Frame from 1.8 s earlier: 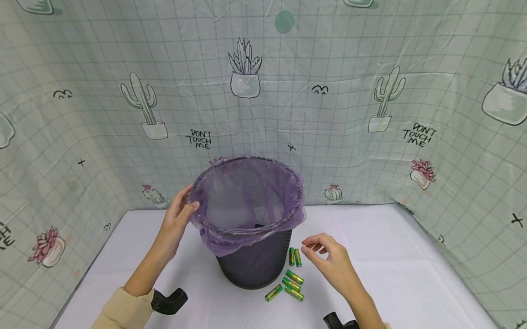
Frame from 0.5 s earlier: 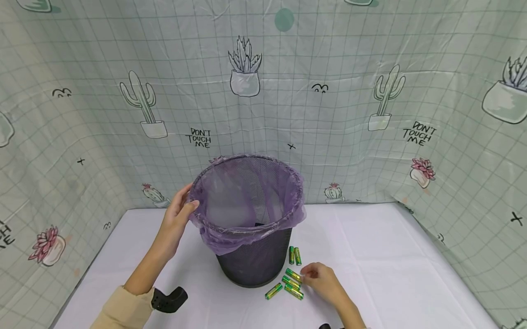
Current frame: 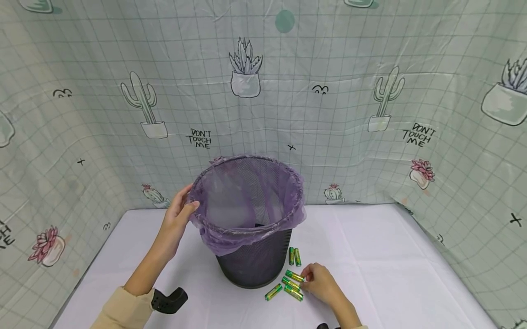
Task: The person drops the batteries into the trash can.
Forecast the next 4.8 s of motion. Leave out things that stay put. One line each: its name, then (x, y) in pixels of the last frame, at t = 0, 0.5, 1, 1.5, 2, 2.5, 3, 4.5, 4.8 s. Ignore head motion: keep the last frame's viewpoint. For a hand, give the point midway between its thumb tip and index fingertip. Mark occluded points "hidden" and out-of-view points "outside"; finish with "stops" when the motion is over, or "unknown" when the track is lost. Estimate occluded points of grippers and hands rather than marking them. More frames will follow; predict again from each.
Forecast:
green and gold AA battery: (294, 276) (296, 275) (305, 267) (309, 238) (305, 214) (284, 202) (269, 208) hidden hidden
right hand: (303, 280) (305, 279) (309, 262) (314, 235) (308, 211) (286, 202) (272, 208) (296, 200) (308, 207)

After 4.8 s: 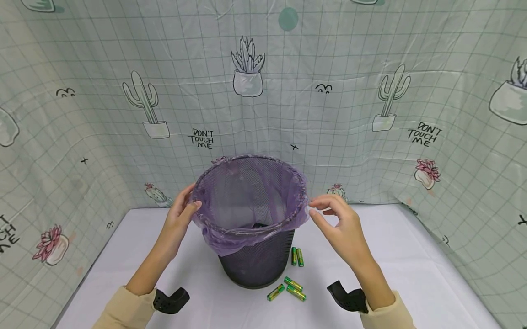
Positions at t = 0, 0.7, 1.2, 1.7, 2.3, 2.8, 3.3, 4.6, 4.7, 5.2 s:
green and gold AA battery: (300, 257) (300, 257) (300, 257) (300, 257) (300, 257) (299, 255) (298, 255) (317, 208) (317, 203) (304, 196)
right hand: (311, 208) (308, 236) (305, 246) (305, 256) (304, 261) (305, 261) (306, 260) (325, 203) (325, 199) (306, 190)

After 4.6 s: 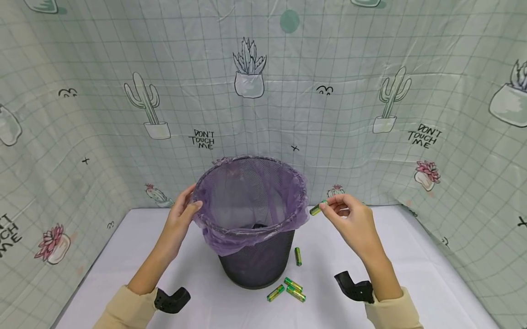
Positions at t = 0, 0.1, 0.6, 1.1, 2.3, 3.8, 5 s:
green and gold AA battery: (318, 208) (317, 203) (304, 197) (292, 201) hidden hidden hidden
right hand: (325, 204) (325, 200) (307, 191) (294, 198) (314, 213) (303, 254) (305, 262)

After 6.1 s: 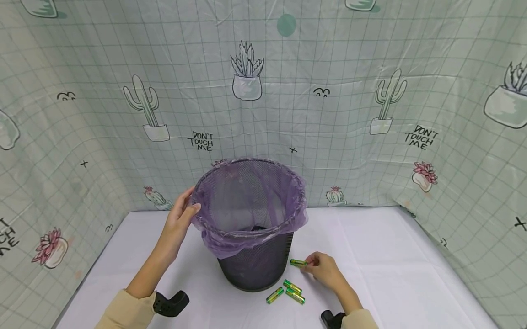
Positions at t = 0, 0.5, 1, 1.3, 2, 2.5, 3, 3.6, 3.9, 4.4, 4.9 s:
green and gold AA battery: (299, 263) (306, 259) (311, 236) (310, 227) (290, 213) (280, 215) hidden hidden hidden hidden hidden
right hand: (306, 264) (310, 254) (316, 234) (316, 225) (292, 209) (282, 211) (289, 212) (305, 237) (304, 257) (303, 274) (301, 286)

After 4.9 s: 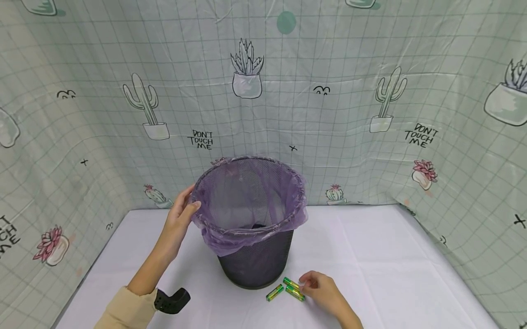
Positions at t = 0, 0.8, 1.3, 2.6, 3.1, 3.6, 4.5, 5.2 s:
green and gold AA battery: (292, 284) (292, 284) (291, 284) (290, 288) (294, 284) (302, 245) (264, 221) (245, 230)
right hand: (301, 284) (300, 287) (302, 288) (300, 289) (301, 275) (309, 240) (269, 217) (247, 229)

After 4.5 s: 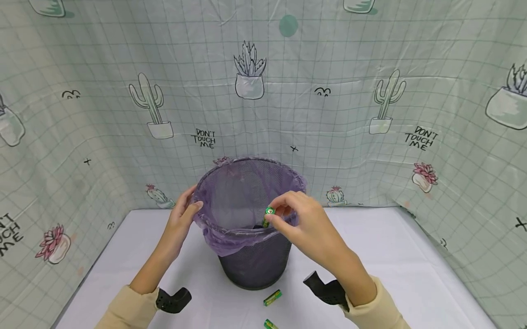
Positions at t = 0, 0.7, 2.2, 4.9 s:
green and gold AA battery: (268, 217) (248, 226) hidden hidden
right hand: (271, 216) (249, 228) (288, 252) (283, 327)

